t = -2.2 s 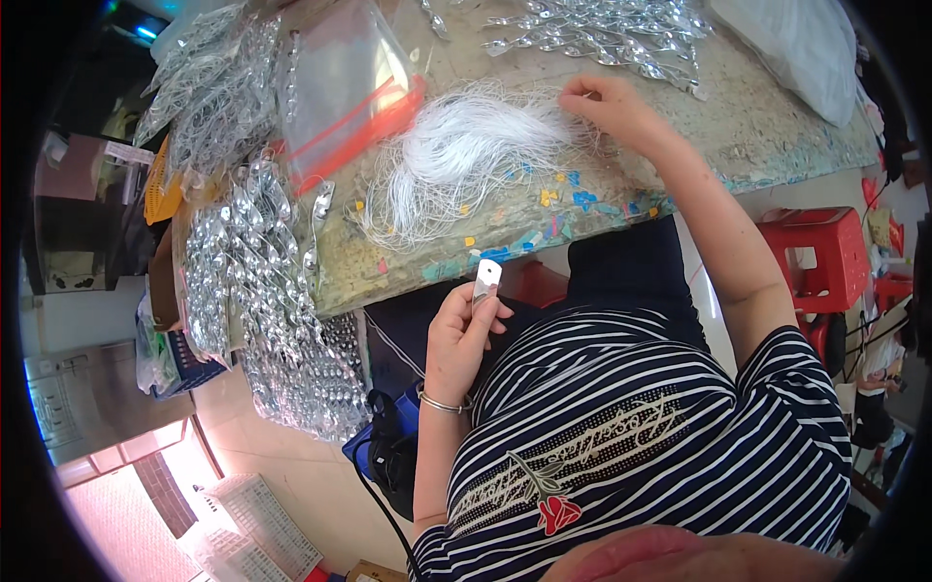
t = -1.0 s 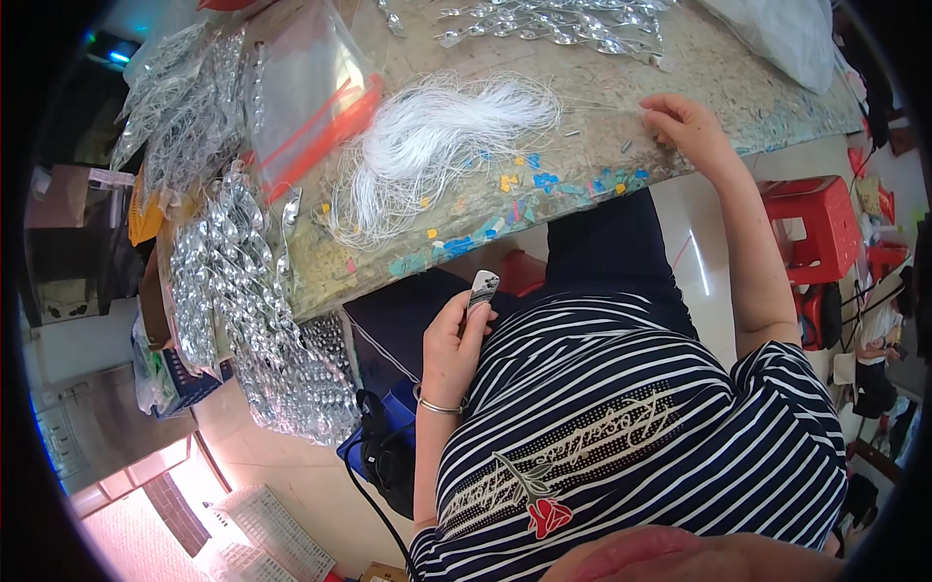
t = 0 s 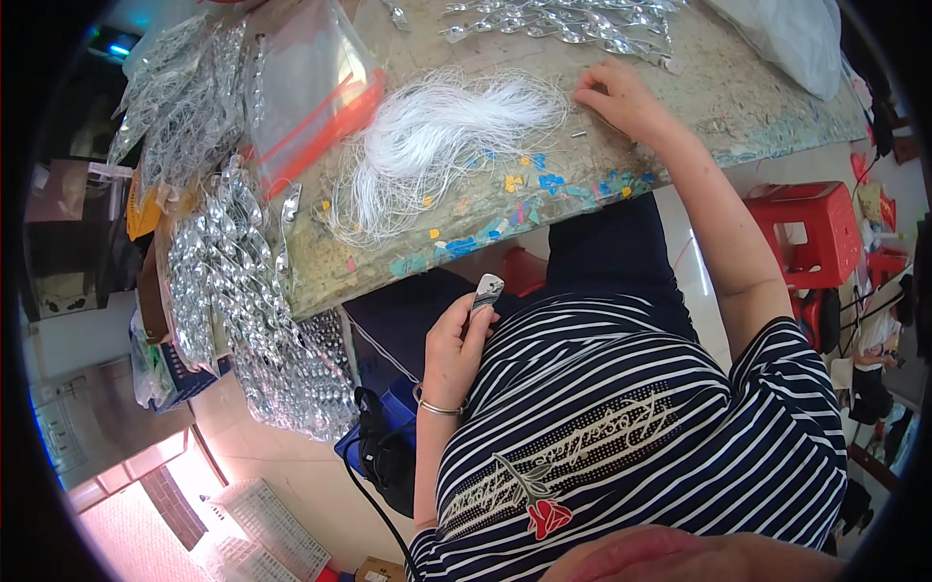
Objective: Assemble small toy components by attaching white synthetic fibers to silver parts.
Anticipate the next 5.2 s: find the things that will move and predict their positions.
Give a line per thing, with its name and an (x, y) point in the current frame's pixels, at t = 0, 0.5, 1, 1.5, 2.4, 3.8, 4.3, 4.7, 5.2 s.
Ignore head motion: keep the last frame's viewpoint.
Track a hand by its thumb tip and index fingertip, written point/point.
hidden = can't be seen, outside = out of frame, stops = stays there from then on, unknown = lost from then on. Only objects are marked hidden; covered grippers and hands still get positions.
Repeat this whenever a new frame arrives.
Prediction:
twisted silver strip: (472, 300) (460, 302) (451, 296) (450, 300) (441, 273) (473, 299) (477, 307) (458, 307) (455, 320)
white string: (564, 97) (568, 132) (485, 274) (501, 262) (465, 254) (484, 262) (488, 269) (487, 274) (485, 280)
right hand: (581, 95)/(587, 90) (589, 123)/(579, 131) (500, 266)/(505, 270) (536, 220)/(539, 224) (494, 255)/(491, 261) (482, 267)/(476, 255) (482, 247)/(483, 259) (474, 261)/(476, 273) (479, 266)/(479, 275)

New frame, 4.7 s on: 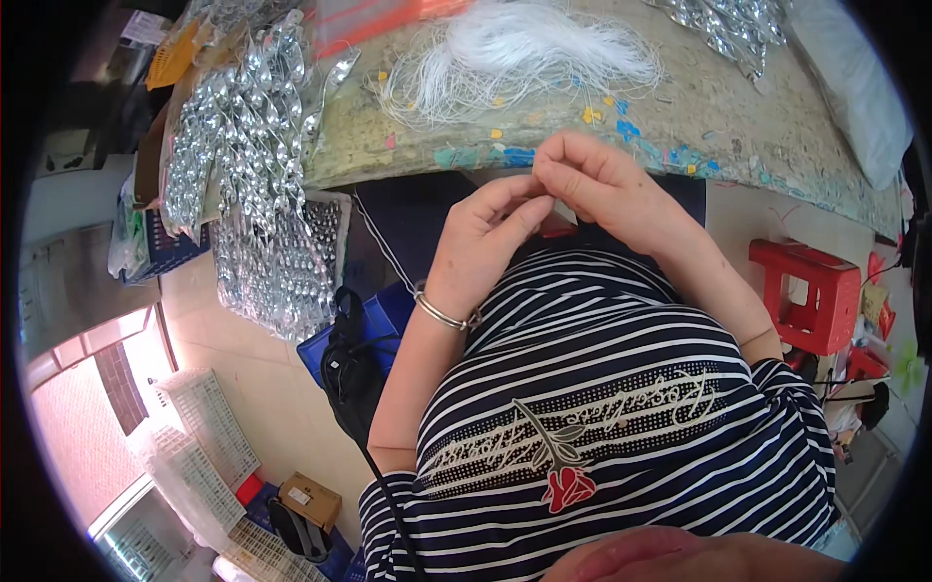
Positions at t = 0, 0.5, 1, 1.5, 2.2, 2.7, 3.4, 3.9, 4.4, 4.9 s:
twisted silver strip: (502, 215) (495, 228) (487, 241) (496, 240) (514, 218) (517, 236) hidden hidden hidden hidden
white string: (546, 190) (542, 196) (548, 217) (588, 177) (531, 161) (549, 171) (568, 173) (544, 178) (544, 193) (550, 183)
left hand: (545, 208)/(548, 183) (537, 215)/(541, 204) (488, 202)/(498, 201) (500, 205)/(508, 201) (526, 185)/(535, 177) (534, 194)/(541, 194) (549, 210)/(555, 207) (543, 210)/(552, 205) (546, 214)/(553, 207) (541, 203)/(549, 191)
right hand: (545, 167)/(541, 183) (544, 178)/(539, 188) (612, 203)/(611, 201) (679, 129)/(671, 132) (555, 169)/(553, 170) (570, 158)/(568, 156) (593, 127)/(582, 132) (573, 162)/(561, 166) (557, 185)/(550, 183) (561, 167)/(555, 173)

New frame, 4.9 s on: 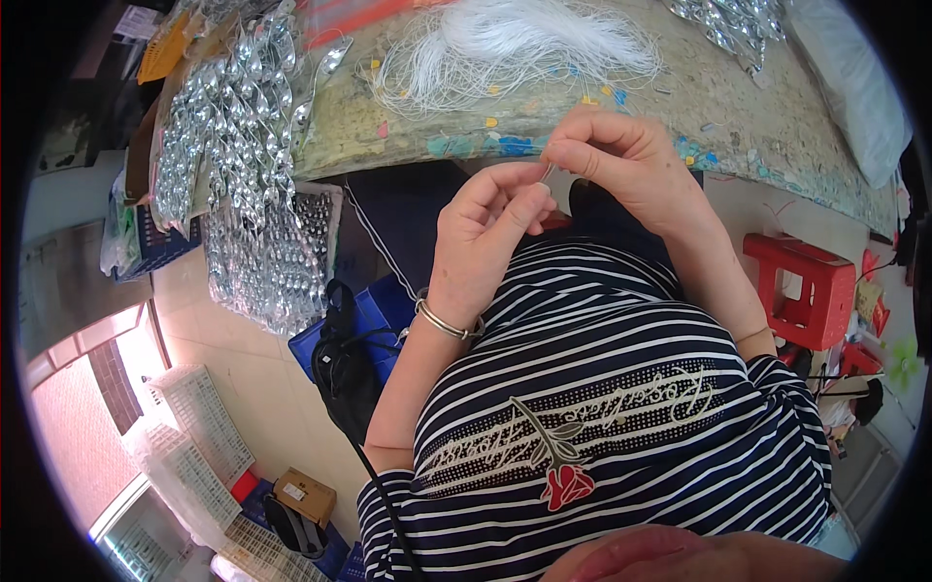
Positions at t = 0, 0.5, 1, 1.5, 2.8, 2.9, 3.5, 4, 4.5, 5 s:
white string: (548, 172) (544, 167) (552, 178) (548, 178) (560, 175) (569, 174) (533, 178) (524, 171) (542, 184) (528, 176)
right hand: (559, 155)/(553, 161) (577, 147)/(555, 150) (567, 165)/(556, 173) (573, 164)/(547, 167) (587, 156)/(587, 161) (603, 148)/(596, 160) (560, 200)/(559, 194) (552, 205)/(554, 198) (554, 175)/(554, 183) (564, 161)/(553, 159)

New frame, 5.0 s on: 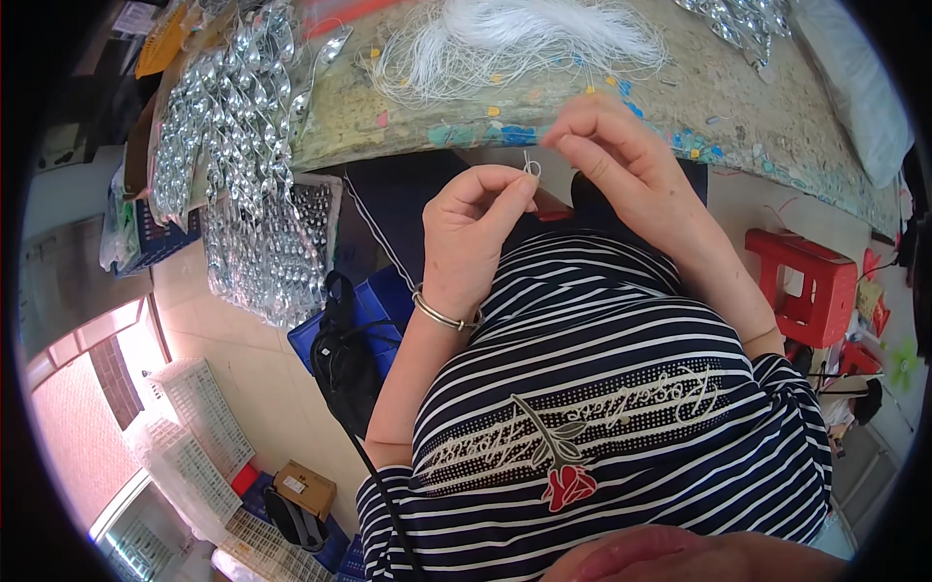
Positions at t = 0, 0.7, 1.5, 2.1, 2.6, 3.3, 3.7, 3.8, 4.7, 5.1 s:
white string: (532, 166) (531, 170) (532, 171) (541, 173) (534, 171) (541, 180) (543, 184) (544, 184) (570, 154) (576, 148)
left hand: (531, 186)/(534, 180) (529, 193)/(532, 183) (526, 183)/(532, 179) (534, 190)/(535, 183) (524, 185)/(528, 179) (532, 192)/(535, 183) (534, 194)/(535, 182) (535, 193)/(536, 183) (499, 202)/(503, 195) (515, 210)/(522, 208)
right hand: (568, 151)/(557, 148) (558, 180)/(551, 169) (555, 185)/(552, 178) (556, 174)/(552, 175) (563, 169)/(541, 157) (562, 163)/(540, 157) (553, 173)/(544, 175) (555, 171)/(548, 176) (654, 78)/(652, 96) (539, 198)/(545, 210)

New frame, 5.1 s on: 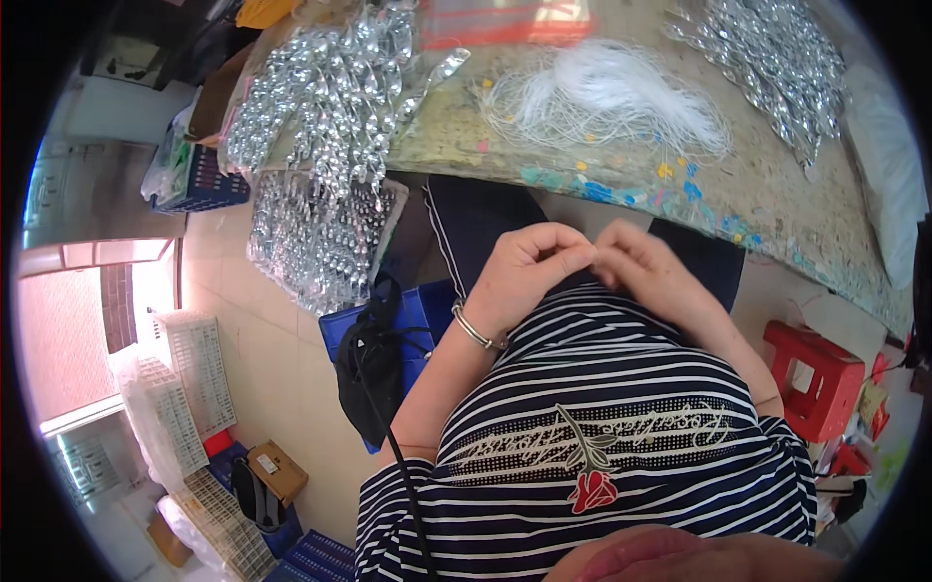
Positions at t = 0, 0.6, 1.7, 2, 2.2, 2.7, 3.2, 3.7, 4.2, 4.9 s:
twisted silver strip: hidden (571, 266) (352, 77) hidden hidden hidden hidden hidden hidden hidden
twisted silver strip: hidden hidden hidden hidden hidden hidden hidden hidden (823, 107) (610, 243)
left hand: (587, 255)/(591, 255) (564, 291)/(569, 265) (355, 106)/(337, 79) (414, 123)/(395, 99) (410, 124)/(399, 106) (377, 87)/(361, 87) (387, 98)/(366, 63) (400, 103)/(366, 70) (433, 139)/(418, 112) (652, 270)/(663, 228)
right hand: (605, 251)/(606, 262) (748, 127)/(739, 134) (677, 154)/(661, 150) (687, 178)/(673, 174) (682, 185)/(667, 182) (675, 186)/(663, 185) (686, 187)/(674, 182) (825, 67)/(839, 65) (825, 116)/(818, 114) (683, 273)/(670, 261)

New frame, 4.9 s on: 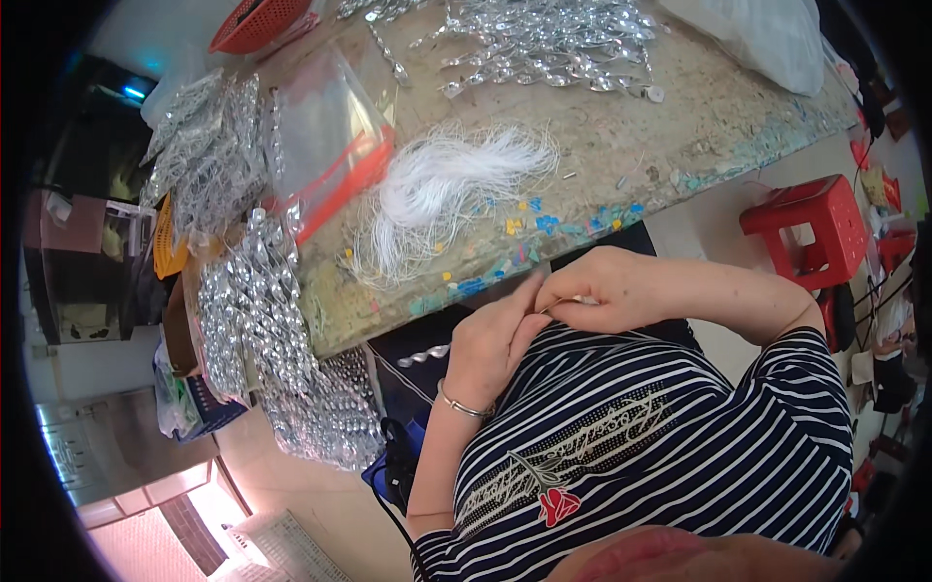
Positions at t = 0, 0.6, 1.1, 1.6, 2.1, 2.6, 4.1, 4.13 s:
twisted silver strip: (488, 335) (515, 307) (513, 313) (490, 319) (464, 294) (448, 305) (460, 308) (458, 305)
white string: hidden hidden (535, 135) (545, 127) (482, 277) (483, 322) (490, 310) (490, 306)
left hand: (542, 324)/(530, 284) (506, 330)/(512, 315) (502, 334)/(509, 325) (500, 339)/(494, 319) (475, 316)/(466, 291) (471, 316)/(468, 297) (478, 327)/(479, 320) (475, 326)/(477, 319)
right hand: (558, 318)/(545, 313) (551, 141)/(557, 135) (547, 128)/(555, 125) (561, 107)/(555, 110) (500, 280)/(499, 287) (493, 325)/(495, 327) (506, 308)/(508, 314) (506, 305)/(508, 311)

